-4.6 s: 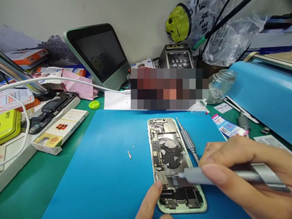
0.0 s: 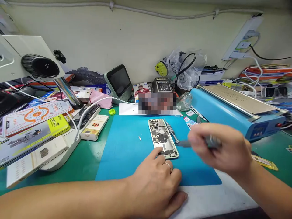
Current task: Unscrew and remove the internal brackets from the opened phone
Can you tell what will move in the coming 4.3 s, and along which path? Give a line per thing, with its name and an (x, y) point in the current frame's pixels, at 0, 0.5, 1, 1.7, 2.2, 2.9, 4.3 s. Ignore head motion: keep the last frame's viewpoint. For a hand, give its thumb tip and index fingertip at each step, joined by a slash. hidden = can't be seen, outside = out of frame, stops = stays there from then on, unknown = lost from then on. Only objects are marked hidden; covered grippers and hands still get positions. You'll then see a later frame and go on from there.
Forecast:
gray precision screwdriver: hidden (190, 118) (185, 118) (184, 117) (185, 112) stops

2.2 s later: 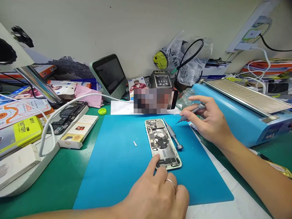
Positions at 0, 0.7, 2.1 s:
left hand: outside/(175, 197) (186, 188)/(173, 198) (201, 210)/(179, 211)

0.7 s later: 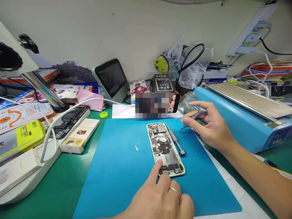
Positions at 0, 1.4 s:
left hand: (190, 196)/(176, 208) outside

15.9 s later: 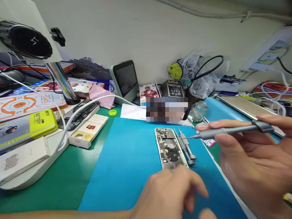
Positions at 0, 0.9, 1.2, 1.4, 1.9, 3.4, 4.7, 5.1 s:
gray screwdriver with black cap: (228, 131) (215, 136) (215, 136) (216, 137) stops
left hand: (194, 195)/(196, 183) (187, 150)/(193, 154) (186, 149)/(196, 161) (184, 148)/(189, 164) (184, 148)/(196, 163) (187, 154)/(194, 157) (187, 155)/(191, 168) (187, 156)/(192, 163)
right hand: (209, 132)/(253, 115) (214, 132)/(237, 118) (214, 134)/(236, 120) (215, 134)/(240, 120) (213, 136)/(242, 120) (214, 136)/(239, 118) (211, 136)/(238, 118) (212, 137)/(239, 119)

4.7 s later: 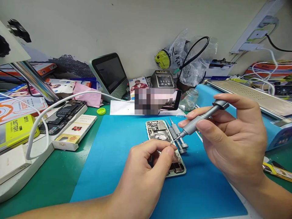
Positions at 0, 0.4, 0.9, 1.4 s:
left hand: (174, 144)/(179, 157) (174, 145)/(180, 151) (173, 145)/(180, 147) (173, 146)/(180, 149)

